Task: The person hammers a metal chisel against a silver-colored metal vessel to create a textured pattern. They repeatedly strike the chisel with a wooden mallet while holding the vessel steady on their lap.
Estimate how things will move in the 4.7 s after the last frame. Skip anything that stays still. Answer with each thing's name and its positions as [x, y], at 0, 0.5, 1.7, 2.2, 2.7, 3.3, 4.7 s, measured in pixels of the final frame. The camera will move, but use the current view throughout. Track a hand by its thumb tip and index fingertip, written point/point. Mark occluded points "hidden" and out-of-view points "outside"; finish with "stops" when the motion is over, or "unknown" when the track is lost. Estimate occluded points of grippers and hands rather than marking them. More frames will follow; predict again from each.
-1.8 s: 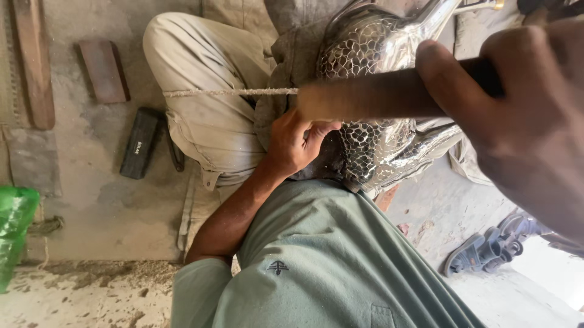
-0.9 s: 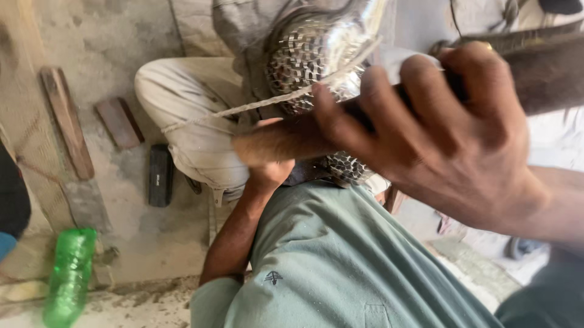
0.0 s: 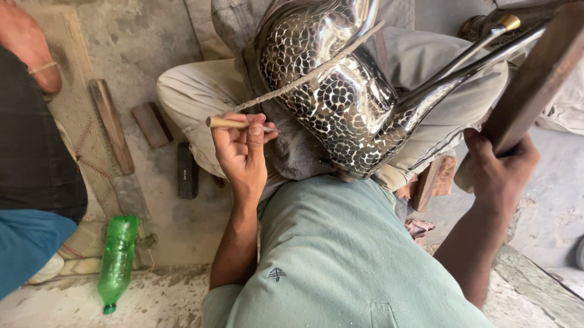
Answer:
wooden mallet: [527, 91] [549, 9] [505, 47] outside outside outside outside
small metal chisel: [239, 125] [294, 48] outside outside outside outside outside
silver patterned animal-shaped metal vessel: [328, 96] [328, 96] [294, 91] [288, 80] [292, 68] [296, 70] [299, 72]
left hand: [258, 124]/[242, 114] [317, 52]/[287, 34] outside outside outside outside outside
right hand: [472, 134]/[482, 134] [484, 69]/[490, 61] [449, 116]/[440, 109] outside outside outside outside

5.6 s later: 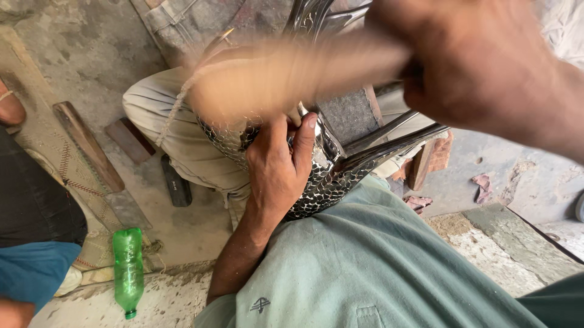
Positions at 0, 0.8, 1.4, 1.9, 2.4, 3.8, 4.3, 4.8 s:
wooden mallet: [315, 71] [389, 21] [301, 69] [363, 14] [352, 14] [176, 51] [239, 80] [233, 69]
small metal chisel: [294, 117] [278, 114] [269, 117] [256, 111] [256, 111] [237, 118] [233, 124] [230, 118]
silver patterned animal-shaped metal vessel: [278, 132] [267, 134] [259, 134] [252, 132] [252, 133] [229, 144] [222, 140] [221, 133]
left hand: [310, 120]/[296, 114] [300, 120]/[283, 107] [285, 116]/[269, 101] [280, 115]/[266, 106] [280, 114]/[266, 100] [259, 125]/[245, 104] [252, 127]/[245, 119] [249, 122]/[239, 110]
right hand: [408, 55]/[384, 22] [369, 54]/[369, 12] [373, 38]/[378, 23] [355, 39]/[351, 19] [321, 39]/[316, 22] [304, 59]/[281, 23] [315, 51]/[289, 17] [295, 29]/[283, 3]

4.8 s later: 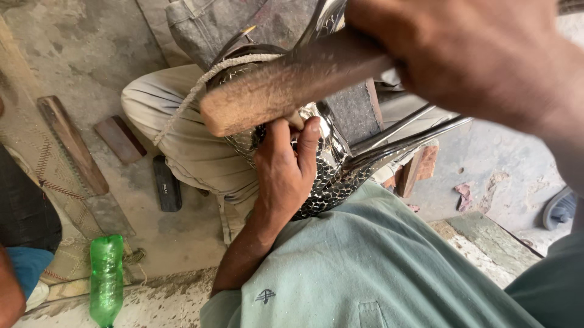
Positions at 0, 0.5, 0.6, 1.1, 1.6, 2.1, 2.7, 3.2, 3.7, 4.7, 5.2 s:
wooden mallet: [315, 75] [323, 26] [322, 77] [319, 82] [296, 32] [315, 59] [309, 30] [355, 84] [447, 80] [519, 82] [426, 44]
small metal chisel: [295, 120] [294, 120] [295, 123] [298, 122] [297, 120] [297, 123] [297, 124] [304, 129] [228, 152] [374, 123] [369, 119]
silver patterned animal-shaped metal vessel: [285, 134] [285, 131] [284, 131] [289, 130] [288, 130] [289, 132] [289, 130] [296, 128] [311, 123] [360, 129] [358, 126]
left hand: [315, 124]/[304, 113] [316, 124]/[302, 110] [315, 125]/[301, 111] [318, 124]/[304, 112] [319, 125]/[306, 114] [320, 127]/[305, 112] [320, 130]/[306, 119] [322, 132]/[314, 122] [248, 141]/[222, 136] [392, 128]/[381, 113] [387, 125]/[376, 111]
right hand: [383, 43]/[377, 20] [383, 57]/[385, 29] [398, 53]/[390, 26] [400, 53]/[398, 22] [396, 60]/[394, 16] [396, 63]/[388, 18] [412, 65]/[408, 39] [422, 64]/[406, 50] [421, 126]/[437, 104] [498, 121]/[553, 57] [504, 95]/[496, 46]

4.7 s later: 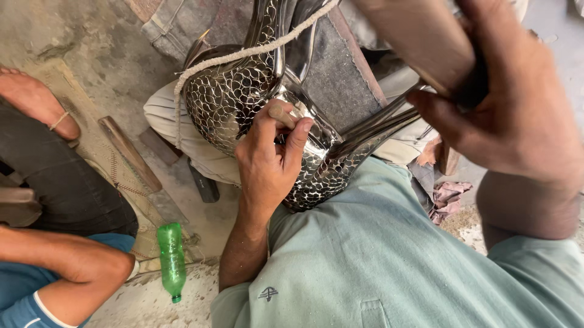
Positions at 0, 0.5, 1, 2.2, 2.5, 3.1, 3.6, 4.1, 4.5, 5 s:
wooden mallet: [424, 46] [291, 26] [290, 23] [310, 69] [275, 12] [271, 48] [283, 75] [289, 79] [205, 29] [247, 90]
small metal chisel: [285, 118] [281, 115] [278, 113] [274, 116] [266, 111] [259, 113] [251, 116] [242, 119] [236, 121] hidden
silver patterned animal-shaped metal vessel: [269, 128] [269, 124] [265, 120] [258, 119] [249, 119] [241, 121] [239, 119] [237, 122] [223, 121] [220, 123]
left hand: [309, 121]/[292, 107] [305, 118]/[288, 105] [303, 117]/[286, 107] [294, 115]/[281, 106] [289, 115]/[275, 101] [281, 118]/[272, 106] [276, 119]/[267, 115] [266, 124]/[259, 119] [262, 121]/[243, 107] [262, 131]/[252, 122]
right hand: [417, 98]/[451, 3] [423, 63]/[376, 7] [421, 62]/[363, 3] [387, 64]/[354, 4] [403, 49]/[366, 7] [382, 43]/[364, 13] [346, 59]/[317, 14] [365, 57]/[339, 15] [319, 62]/outside [316, 55]/[279, 15]

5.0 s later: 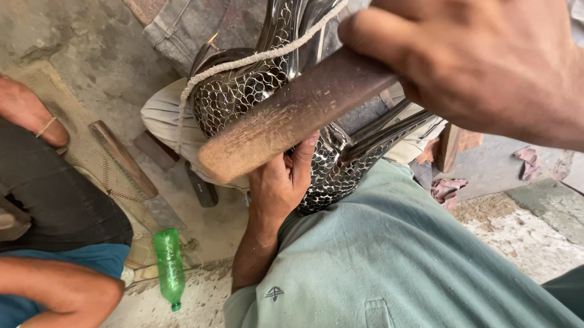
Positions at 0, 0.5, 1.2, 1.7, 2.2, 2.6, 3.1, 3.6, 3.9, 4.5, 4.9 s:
wooden mallet: [319, 102] [318, 99] [377, 24] [274, 98] [300, 115] [333, 116] [349, 113] [432, 79] [443, 99] [426, 110] [432, 106]
small metal chisel: hidden hidden [286, 140] [291, 144] [293, 146] [294, 148] [296, 151] [229, 182] [242, 193] [283, 198] [317, 159]
silver patterned animal-shaped metal vessel: [272, 132] [268, 135] [270, 136] [278, 140] [282, 142] [284, 144] [283, 145] [293, 145] [299, 153] [307, 158] [310, 157]
left hand: [315, 140]/[303, 131] [313, 142]/[301, 129] [311, 141]/[299, 127] [312, 144]/[300, 141] [314, 147]/[303, 135] [316, 151]/[305, 139] [311, 155]/[299, 146] [246, 174]/[220, 167] [262, 189]/[235, 180] [302, 189]/[270, 177] [339, 152]/[317, 145]
right hand: [394, 68]/[366, 29] [388, 61]/[356, 14] [387, 69]/[367, 32] [397, 79]/[372, 31] [404, 80]/[381, 38] [406, 75]/[390, 38] [420, 90]/[414, 51] [408, 158]/[417, 132] [409, 144]/[417, 120] [397, 146]/[409, 118] [415, 156]/[434, 90]

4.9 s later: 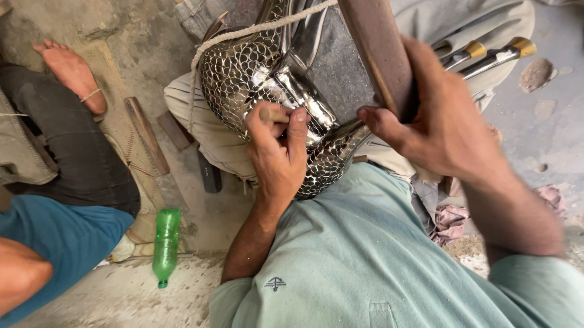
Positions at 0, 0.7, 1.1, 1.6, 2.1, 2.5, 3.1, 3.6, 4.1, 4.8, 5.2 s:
wooden mallet: [383, 59] [346, 52] [330, 58] [339, 78] [358, 72] [361, 72] [358, 77] [340, 77] [357, 75] [363, 42] [354, 65]
small metal chisel: [276, 117] hidden hidden hidden hidden hidden hidden hidden hidden [305, 136] [304, 130]
left hand: [300, 114]/[278, 102] [298, 118]/[278, 119] [303, 117]/[287, 111] [308, 126]/[299, 137] [306, 130]/[298, 131] [311, 131]/[288, 115] [311, 134]/[302, 141] [310, 131]/[301, 123] [314, 132]/[303, 129] [325, 133]/[310, 125] [326, 131]/[309, 115]
right hand: [364, 113]/[388, 44] [420, 34]/outside [412, 32]/outside [443, 45]/[373, 11] [424, 67]/[366, 32] [424, 63]/[363, 17] [455, 53]/outside [436, 29]/[376, 1] [442, 38]/[386, 6] [434, 44]/outside [444, 40]/[420, 20]

